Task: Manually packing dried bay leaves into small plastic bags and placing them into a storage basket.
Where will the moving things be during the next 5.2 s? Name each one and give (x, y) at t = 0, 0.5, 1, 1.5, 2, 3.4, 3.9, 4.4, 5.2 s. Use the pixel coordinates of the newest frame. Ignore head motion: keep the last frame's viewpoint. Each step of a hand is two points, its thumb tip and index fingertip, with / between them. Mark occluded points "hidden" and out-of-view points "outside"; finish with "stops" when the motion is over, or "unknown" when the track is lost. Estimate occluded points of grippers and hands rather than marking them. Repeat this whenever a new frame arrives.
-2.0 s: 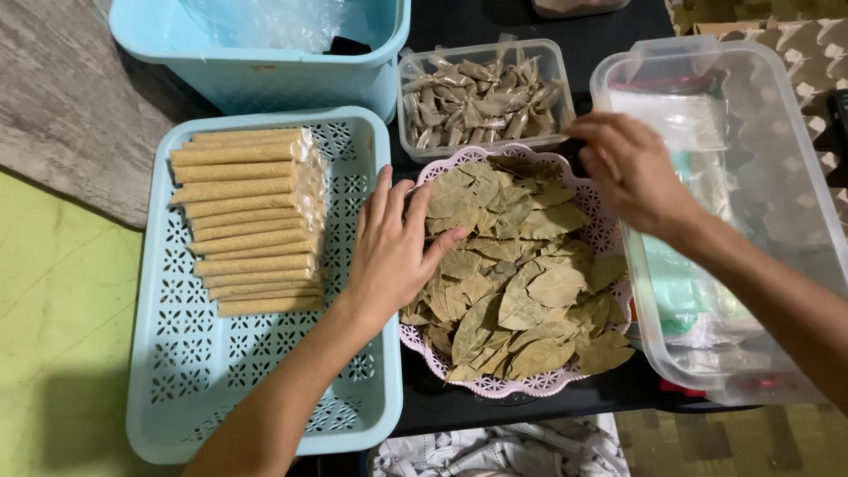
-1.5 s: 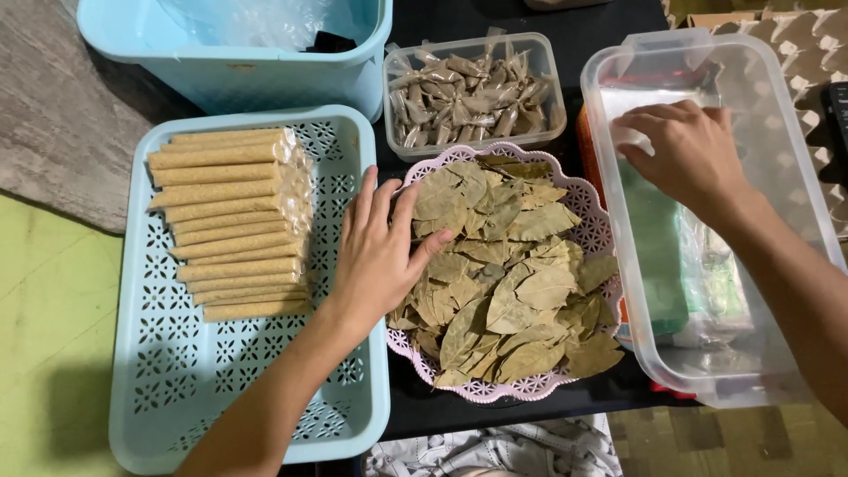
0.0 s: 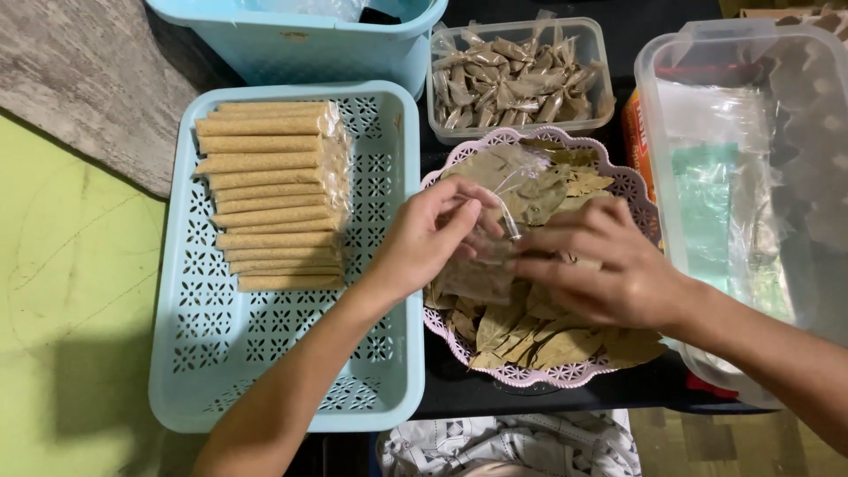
small clear plastic bag: (488, 232) (517, 255) (531, 235) (522, 181) (495, 218) (519, 258) (511, 252) (506, 260) (507, 270)
left hand: (483, 212)/(496, 209) (529, 265)/(520, 238) (510, 297)/(506, 274) (462, 190)/(451, 153) (426, 167)/(430, 153) (505, 253)/(513, 195) (502, 237)/(477, 148) (519, 248)/(518, 215) (521, 259)/(514, 242)
right hand: (536, 279)/(519, 266) (560, 236)/(532, 191) (593, 195)/(568, 158) (596, 193)/(608, 169) (558, 249)/(565, 203) (574, 227)/(566, 196) (596, 196)/(580, 182) (582, 237)/(573, 216) (599, 196)/(645, 111)

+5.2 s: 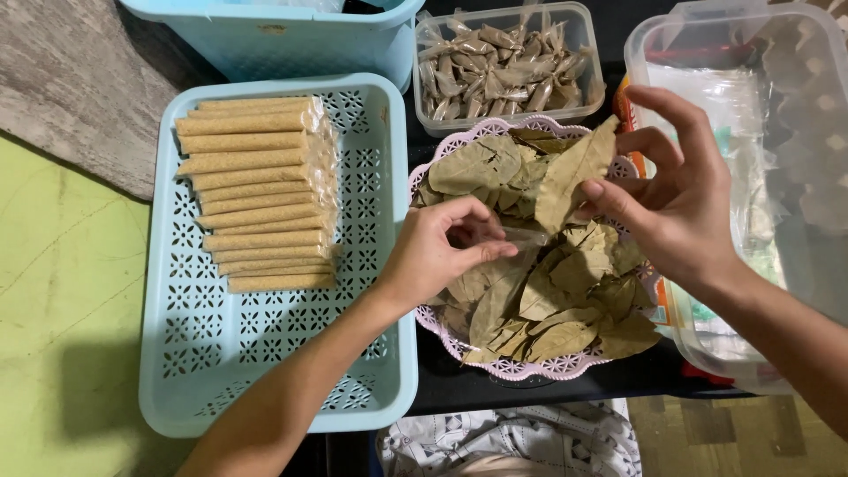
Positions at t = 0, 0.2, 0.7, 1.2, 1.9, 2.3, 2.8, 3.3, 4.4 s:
long dried bay leaf: (574, 175) (586, 176) (527, 226) (512, 243) (505, 261) (496, 274) (493, 279) (491, 282) (478, 280)
left hand: (510, 253)/(502, 236) (510, 254)/(503, 237) (513, 255)/(507, 234) (513, 245)/(510, 233) (512, 240)/(515, 222) (512, 243)/(514, 230) (509, 244)/(513, 234) (512, 245)/(513, 233) (503, 244)/(497, 229)
right hand: (586, 187)/(631, 97) (598, 190)/(640, 119) (562, 218)/(566, 200) (545, 232)/(550, 210) (545, 231)/(537, 215) (534, 249)/(529, 233) (533, 260)/(525, 234) (540, 234)/(535, 234) (584, 185)/(570, 171)

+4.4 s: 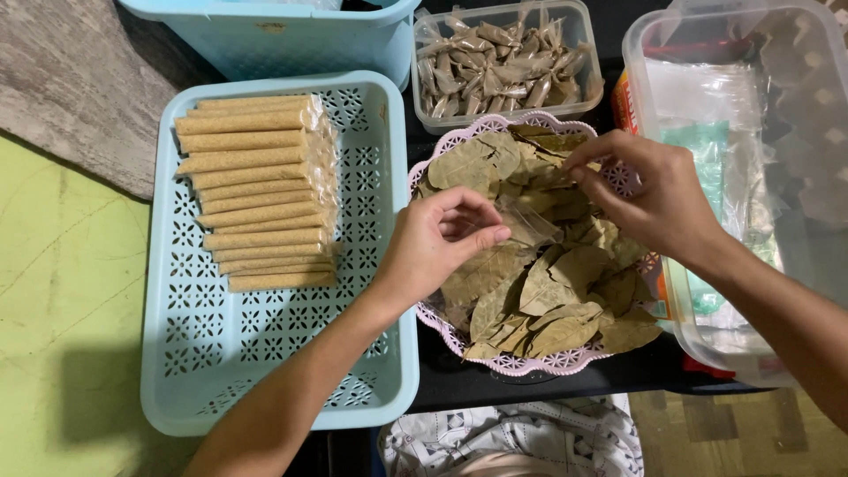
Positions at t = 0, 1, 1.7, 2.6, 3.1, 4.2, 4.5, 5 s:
long dried bay leaf: (480, 274) (479, 273) (482, 276) (481, 274) (483, 279) (478, 288) stops
broad dried bay leaf: hidden (569, 184) (556, 211) (539, 215) (533, 222) (524, 223) (526, 217) (516, 228)
left hand: (504, 238)/(497, 223) (504, 238)/(496, 222) (506, 242)/(502, 223) (507, 240)/(510, 214) (513, 242)/(519, 219) (513, 254)/(518, 236) (511, 254)/(518, 228) (515, 253)/(523, 221)
right hand: (584, 179)/(570, 165) (590, 185)/(598, 154) (576, 210)/(569, 188) (565, 206)/(569, 186) (549, 230)/(550, 204) (553, 228)/(552, 176) (559, 217)/(561, 164) (551, 232)/(546, 188)

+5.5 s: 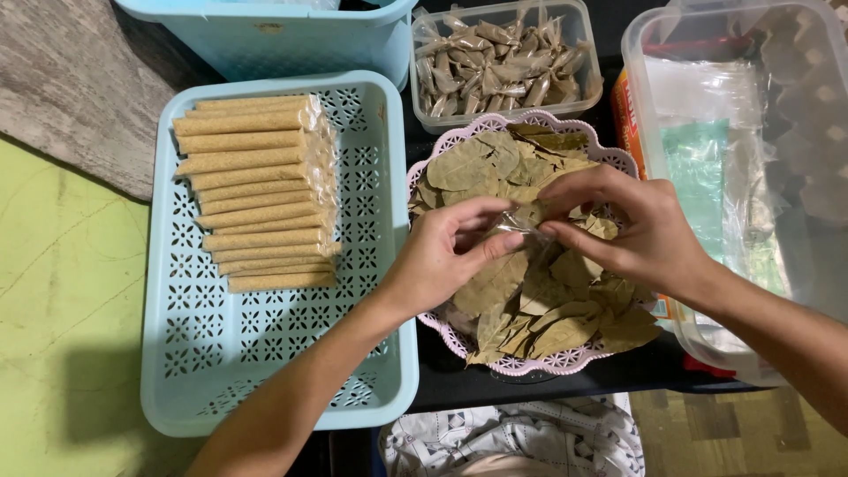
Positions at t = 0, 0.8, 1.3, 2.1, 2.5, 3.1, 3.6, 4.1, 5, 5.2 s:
small clear plastic bag: (496, 265) (497, 261) (505, 246) (502, 243) (503, 241) (503, 245) (506, 248) (506, 246) (511, 241) (514, 238)
broad dried bay leaf: (506, 249) (497, 266) (492, 266) (489, 263) (488, 265) (488, 268) (490, 271) (492, 270) hidden hidden
oval dried bay leaf: hidden hidden hidden hidden (606, 146) (578, 169) (545, 199) (514, 214) (514, 218) (514, 223)
left hand: (515, 243)/(523, 215) (514, 249)/(524, 192) (511, 248)/(519, 198) (506, 244)/(506, 196) (506, 244)/(507, 195) (507, 247)/(507, 204) (512, 253)/(513, 211) (509, 244)/(510, 211) (511, 246)/(515, 213) (494, 258)/(508, 198)
right hand: (544, 235)/(544, 200) (544, 250)/(534, 231) (584, 183)/(572, 179) (587, 236)/(581, 224) (610, 173)/(608, 141) (606, 166)/(610, 135) (584, 191)/(577, 165) (569, 206)/(555, 184) (575, 189)/(572, 175) (584, 184)/(578, 170)

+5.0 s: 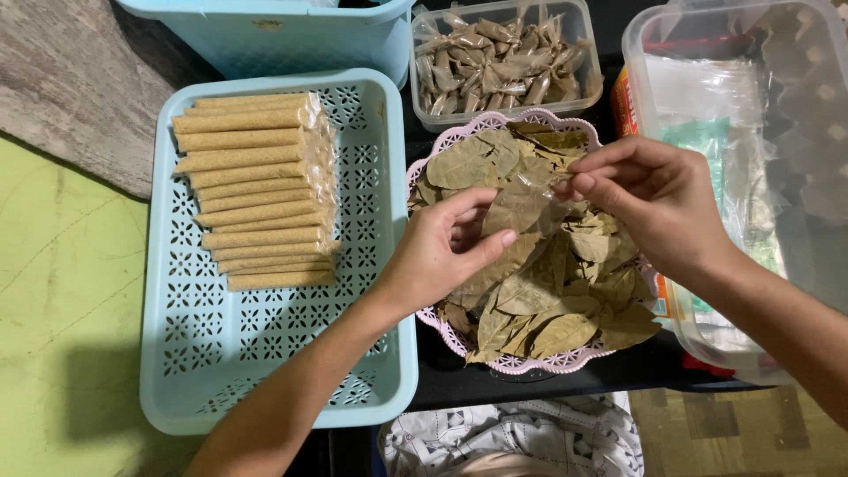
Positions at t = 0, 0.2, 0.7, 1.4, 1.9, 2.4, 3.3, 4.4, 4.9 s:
oval dried bay leaf: (514, 216) (514, 221) (511, 228) (515, 239) (495, 250) (487, 244) (486, 245) (490, 251) (495, 258)
narrow dried bay leaf: hidden hidden hidden hidden hidden hidden hidden (634, 126) (585, 165)
left hand: (511, 244)/(515, 211) (494, 256)/(508, 195) (497, 249)/(513, 193) (514, 248)/(523, 210) (504, 240)/(515, 209) (492, 227)/(504, 197) (496, 226)/(507, 195) (502, 236)/(512, 209) (508, 245)/(518, 213)
right hand: (576, 186)/(573, 173) (585, 182)/(578, 168) (569, 200)/(567, 188) (566, 203)/(553, 194) (590, 174)/(560, 176) (586, 212)/(565, 200) (581, 240)/(571, 225) (673, 112)/(689, 99) (616, 154)/(620, 136)

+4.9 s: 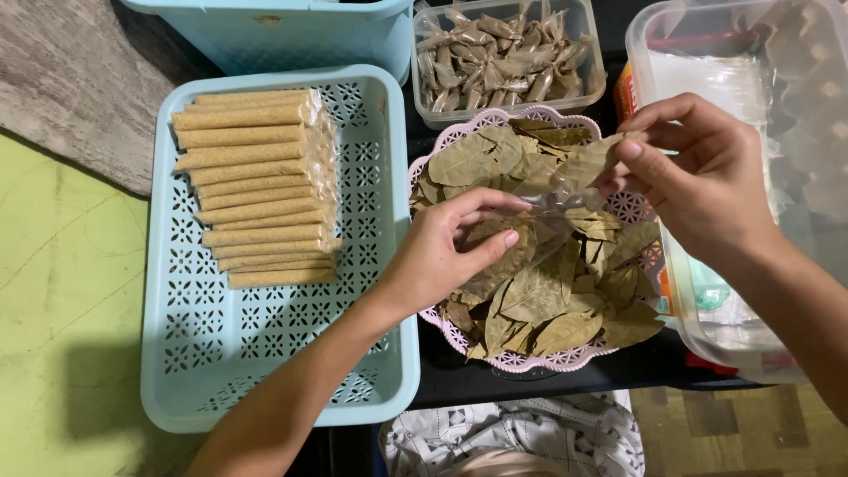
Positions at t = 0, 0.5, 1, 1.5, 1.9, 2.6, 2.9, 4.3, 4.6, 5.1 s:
small clear plastic bag: (513, 242) (512, 243) (513, 242) (514, 243) (513, 241) (513, 243) (514, 243) (506, 221) (487, 195) (498, 196)
narrow dried bay leaf: (590, 162) (559, 187) (546, 209) (550, 188) (558, 181) (553, 190) (531, 206) (505, 216) (483, 195) (488, 196)
left hand: (511, 242)/(522, 210) (513, 245)/(522, 209) (510, 243)/(523, 211) (516, 245)/(517, 205) (513, 242)/(524, 204) (515, 244)/(519, 199) (516, 245)/(520, 201) (500, 232)/(501, 211) (484, 211)/(478, 184) (491, 216)/(484, 185)
right hand: (622, 151)/(625, 132) (592, 187)/(604, 169) (579, 201)/(587, 186) (578, 189)/(596, 177) (597, 167)/(614, 156) (590, 182)/(605, 166) (576, 199)/(565, 183) (617, 152)/(595, 131) (603, 171)/(587, 163) (577, 203)/(567, 183)

